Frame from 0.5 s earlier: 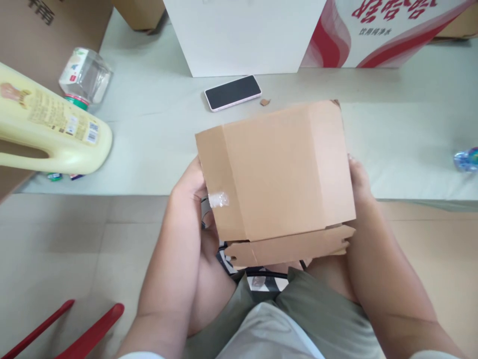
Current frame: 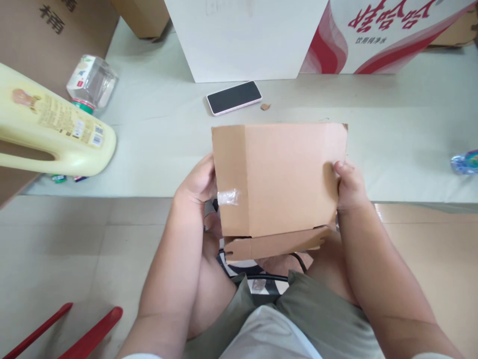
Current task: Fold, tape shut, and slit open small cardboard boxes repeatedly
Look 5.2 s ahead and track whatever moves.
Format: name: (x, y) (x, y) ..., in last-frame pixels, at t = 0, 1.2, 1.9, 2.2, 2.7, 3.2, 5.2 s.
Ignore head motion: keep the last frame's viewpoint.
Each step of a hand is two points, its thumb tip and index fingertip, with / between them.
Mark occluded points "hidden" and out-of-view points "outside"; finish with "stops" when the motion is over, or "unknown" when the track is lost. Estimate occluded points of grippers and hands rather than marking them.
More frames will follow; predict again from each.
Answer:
small brown cardboard box: (279, 187) (247, 129) hidden hidden hidden hidden hidden
small brown cardboard box: (143, 18) (143, 18) (143, 18) (143, 18) (143, 18) (143, 18) outside
left hand: (228, 149)/(234, 155) (189, 134)/(188, 133) (188, 130)/(197, 135) (199, 129)/(210, 136) (203, 149)/(195, 145) (147, 156)/(143, 157) (123, 147)/(138, 155)
right hand: (333, 162)/(323, 160) (301, 164)/(303, 174) unknown

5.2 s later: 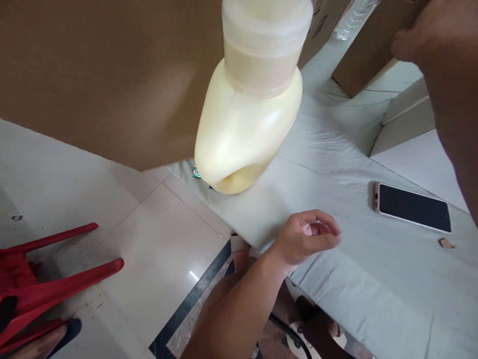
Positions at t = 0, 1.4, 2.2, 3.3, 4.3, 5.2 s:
small brown cardboard box: (377, 42) outside (442, 302) (414, 305) (413, 310) outside

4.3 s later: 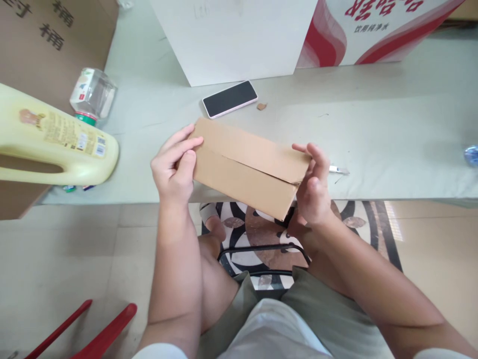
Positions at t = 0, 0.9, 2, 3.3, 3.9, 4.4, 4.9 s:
small brown cardboard box: (248, 168) (233, 107) (238, 149) (245, 149) (239, 143) (241, 147) (245, 147)
white utility knife: (336, 170) (336, 170) (336, 170) (348, 175) (252, 215) (276, 209) (334, 174)
right hand: (311, 181)/(304, 149) (272, 190)/(266, 139) (264, 182)/(249, 173) (278, 170)/(275, 166) (249, 191)/(226, 176) (263, 184)/(257, 188) (456, 162)/(316, 174)

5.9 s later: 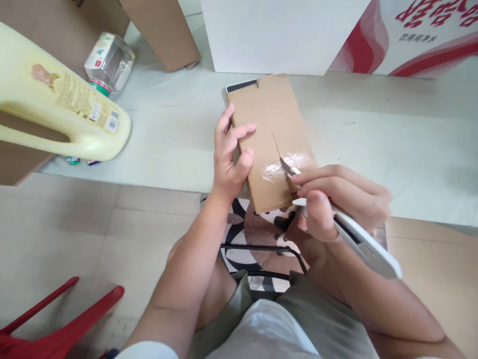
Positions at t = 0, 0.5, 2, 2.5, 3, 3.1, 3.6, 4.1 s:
small brown cardboard box: (273, 143) (273, 143) (272, 139) (257, 131) (258, 124) (265, 127) (263, 125) (270, 129)
white utility knife: (347, 227) hidden (335, 166) (341, 157) stops
left hand: (250, 158)/(253, 129) (248, 157)/(252, 130) (243, 157)/(249, 126) (224, 156)/(224, 123) unknown
right hand: (308, 187)/(296, 200) (323, 198)/(308, 211) (321, 157)/(322, 155) (310, 173)/(306, 159) (297, 175)/(295, 156) (302, 173)/(304, 147) (299, 176)/(308, 142) (300, 174)/(314, 143)

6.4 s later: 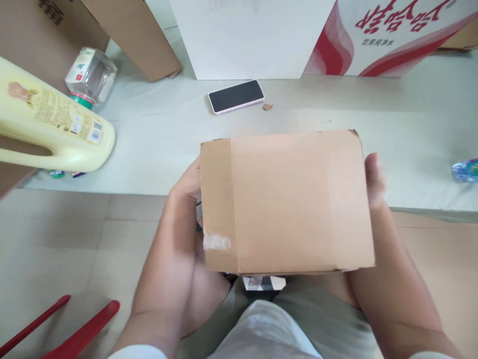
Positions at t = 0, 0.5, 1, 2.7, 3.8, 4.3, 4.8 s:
small brown cardboard box: (285, 202) (273, 186) (264, 165) hidden hidden hidden hidden
small brown cardboard box: (136, 38) (136, 38) (136, 38) (136, 38) (75, 23) (173, 136) (223, 153)
left hand: (233, 167)/(230, 156) (231, 158)/(230, 159) (224, 157)/(222, 142) (230, 146)/(237, 164) (110, 138)/(145, 170) (47, 154)/(90, 166) (137, 156)/(181, 129)

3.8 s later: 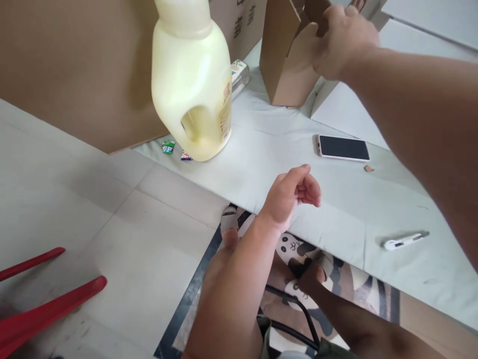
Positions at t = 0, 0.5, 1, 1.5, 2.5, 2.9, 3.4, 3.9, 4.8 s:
small brown cardboard box: (293, 52) (399, 195) hidden hidden outside outside outside outside outside
left hand: (314, 160)/(317, 197) (281, 159)/(285, 177) (382, 203)/(378, 179) (387, 212)/(397, 202) (391, 223)/(384, 201) (392, 222)/(377, 208) (387, 218)/(384, 213) (378, 212)/(377, 208) (339, 172)/(346, 185)
right hand: (320, 60)/(314, 44) outside/(468, 214) outside outside outside/(477, 242) outside/(462, 246) (477, 268)/(442, 246) outside outside

